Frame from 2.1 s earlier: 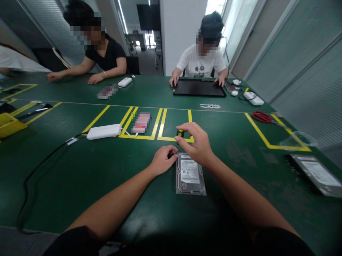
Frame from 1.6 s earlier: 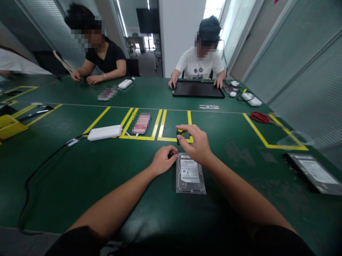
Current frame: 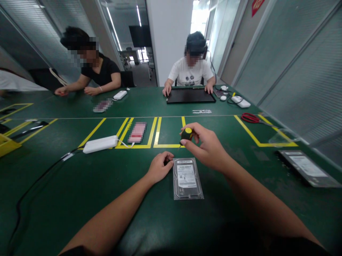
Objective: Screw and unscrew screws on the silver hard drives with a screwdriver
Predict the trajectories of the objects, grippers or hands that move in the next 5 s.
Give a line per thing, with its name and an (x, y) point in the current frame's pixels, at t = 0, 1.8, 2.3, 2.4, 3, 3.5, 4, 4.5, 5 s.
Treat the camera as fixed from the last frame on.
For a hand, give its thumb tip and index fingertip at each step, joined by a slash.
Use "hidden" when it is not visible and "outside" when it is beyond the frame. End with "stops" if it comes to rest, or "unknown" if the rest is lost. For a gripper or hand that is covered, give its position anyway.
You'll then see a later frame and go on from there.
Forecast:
black and yellow screwdriver: (186, 135) (226, 178) stops
tiny metal screw: hidden hidden hidden hidden hidden hidden (199, 172) (192, 174) (191, 176)
left hand: (172, 162)/(173, 158) (188, 205)/(200, 185) (186, 205)/(200, 185) (187, 205)/(200, 185) (186, 204)/(200, 185) (186, 204)/(199, 185) (189, 210)/(199, 184) (187, 182)/(190, 176) (188, 180)/(191, 178)
right hand: (184, 142)/(182, 133) (272, 167)/(266, 163) unknown

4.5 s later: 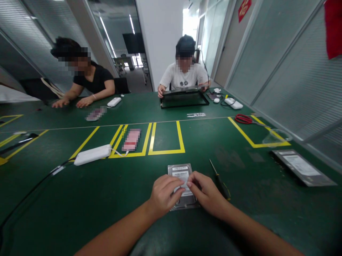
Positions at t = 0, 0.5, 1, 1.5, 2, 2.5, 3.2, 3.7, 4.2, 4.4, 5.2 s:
black and yellow screwdriver: (221, 183) (221, 183) (221, 183) (221, 183) (221, 183) (221, 183) (221, 183) (221, 183) (221, 183) (216, 175) (217, 149)
tiny metal screw: (186, 183) (185, 185) (185, 184) (178, 182) (183, 165) (191, 163) stops
left hand: (182, 190)/(184, 185) (183, 189)/(186, 186) (183, 187)/(185, 185) (176, 183)/(178, 183) (181, 166)/(182, 167) (190, 162)/(189, 163) (189, 163)/(190, 163) (189, 163)/(190, 159) (200, 209)/(198, 186) (202, 211)/(199, 186) (200, 212)/(199, 187)
right hand: (189, 183)/(190, 187) (186, 183)/(189, 188) (189, 184)/(186, 188) (186, 198)/(181, 192) (183, 211)/(178, 193) (183, 212)/(176, 190) (183, 212)/(176, 190) (182, 214)/(176, 190) (211, 176)/(217, 176) (215, 181)/(222, 183) (216, 150)/(216, 148)

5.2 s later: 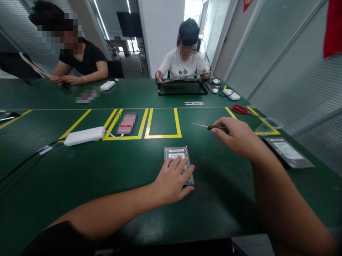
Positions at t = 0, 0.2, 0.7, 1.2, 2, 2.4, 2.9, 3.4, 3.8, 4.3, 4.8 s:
black and yellow screwdriver: (215, 128) (216, 120) (203, 126) (197, 130) (195, 129) stops
right hand: (214, 130)/(213, 129) (214, 122)/(215, 114) (204, 119)/(203, 119) (196, 125)/(196, 124) (195, 128)/(196, 118) (197, 125)/(198, 122) (196, 126)/(196, 123) (196, 126)/(196, 123) stops

